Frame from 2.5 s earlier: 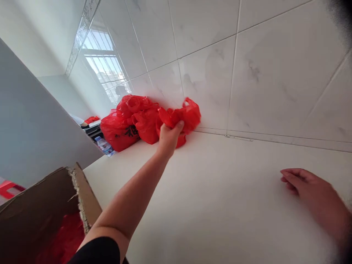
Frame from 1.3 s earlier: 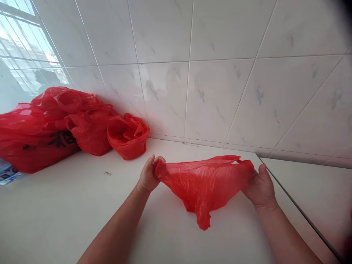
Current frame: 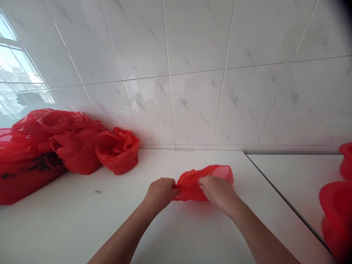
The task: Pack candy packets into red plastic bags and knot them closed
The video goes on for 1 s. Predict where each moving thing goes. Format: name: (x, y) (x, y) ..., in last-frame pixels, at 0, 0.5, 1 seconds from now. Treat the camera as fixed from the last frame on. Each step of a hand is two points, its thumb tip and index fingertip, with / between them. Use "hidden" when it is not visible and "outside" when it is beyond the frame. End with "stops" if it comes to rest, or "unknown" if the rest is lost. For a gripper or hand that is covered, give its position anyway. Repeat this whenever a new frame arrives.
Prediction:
red plastic bag: (198, 184) (195, 186) (186, 195)
left hand: (178, 189)/(174, 195) (150, 163)/(146, 158) (180, 192)/(184, 189)
right hand: (206, 189)/(207, 197) (202, 188)/(204, 195) (198, 201)/(195, 202)

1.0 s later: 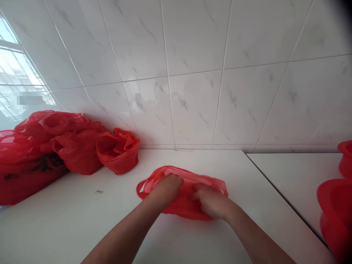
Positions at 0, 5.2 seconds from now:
red plastic bag: (186, 194) (209, 204)
left hand: (181, 191)/(184, 188) (161, 173)/(161, 169)

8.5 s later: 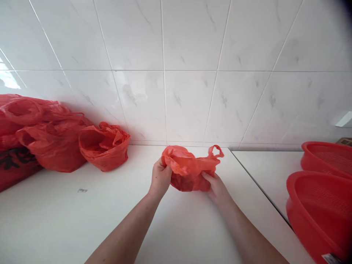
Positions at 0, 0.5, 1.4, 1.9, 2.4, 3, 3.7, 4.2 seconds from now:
red plastic bag: (190, 171) (187, 180) (183, 181) (179, 182) (182, 183) (183, 185) (180, 187) (182, 188)
left hand: (176, 162)/(178, 164) (179, 175)/(178, 166) (174, 168)/(175, 168) (173, 168)/(170, 175) (183, 175)/(182, 168) (178, 170)/(182, 166) (173, 168)/(177, 171) (175, 169)/(181, 167)
right hand: (202, 172)/(199, 169) (198, 172)/(197, 170) (197, 160)/(193, 162) (186, 163)/(177, 163) (183, 166)/(181, 171) (182, 166)/(183, 177) (180, 173)/(180, 172) (183, 174)/(181, 171)

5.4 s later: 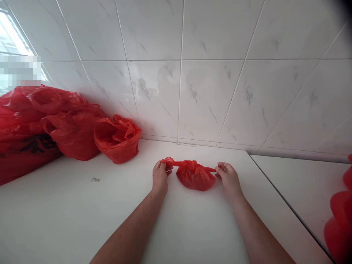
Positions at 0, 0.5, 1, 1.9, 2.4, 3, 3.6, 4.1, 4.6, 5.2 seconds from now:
red plastic bag: (195, 176) (193, 179) (192, 183) (192, 183) (195, 181) (192, 189) (197, 194) (196, 190) (195, 189) (194, 192)
left hand: (165, 161)/(168, 162) (186, 176)/(181, 157) unknown
right hand: (216, 167)/(219, 164) (204, 170)/(200, 167) (202, 169)/(199, 164) (195, 175)/(192, 168) (207, 165)/(203, 165) (196, 173)/(190, 175) (193, 177)/(190, 178) (196, 172)/(200, 181) (202, 167)/(194, 171) (192, 179)/(196, 180)

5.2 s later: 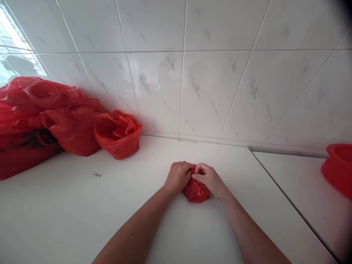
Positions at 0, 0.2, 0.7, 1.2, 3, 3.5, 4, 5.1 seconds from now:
right hand: (194, 175)/(198, 175) (196, 176)/(196, 173) (199, 172)/(196, 172) (202, 170)/(204, 168) (207, 164)/(205, 167) (204, 167)/(203, 169) (203, 168)/(203, 169) (202, 167)/(203, 172)

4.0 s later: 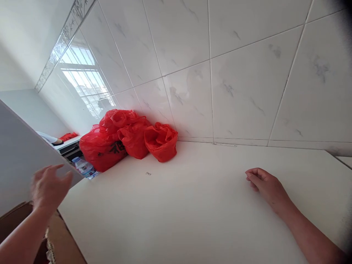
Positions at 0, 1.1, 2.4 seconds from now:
open red bag of spare bags: (161, 142) (161, 142) (186, 146)
left hand: (67, 169)/(68, 164) (173, 138)/(173, 133) (184, 157)/(190, 160)
right hand: (247, 174)/(247, 176) (246, 173)/(247, 179) (242, 173)/(241, 164)

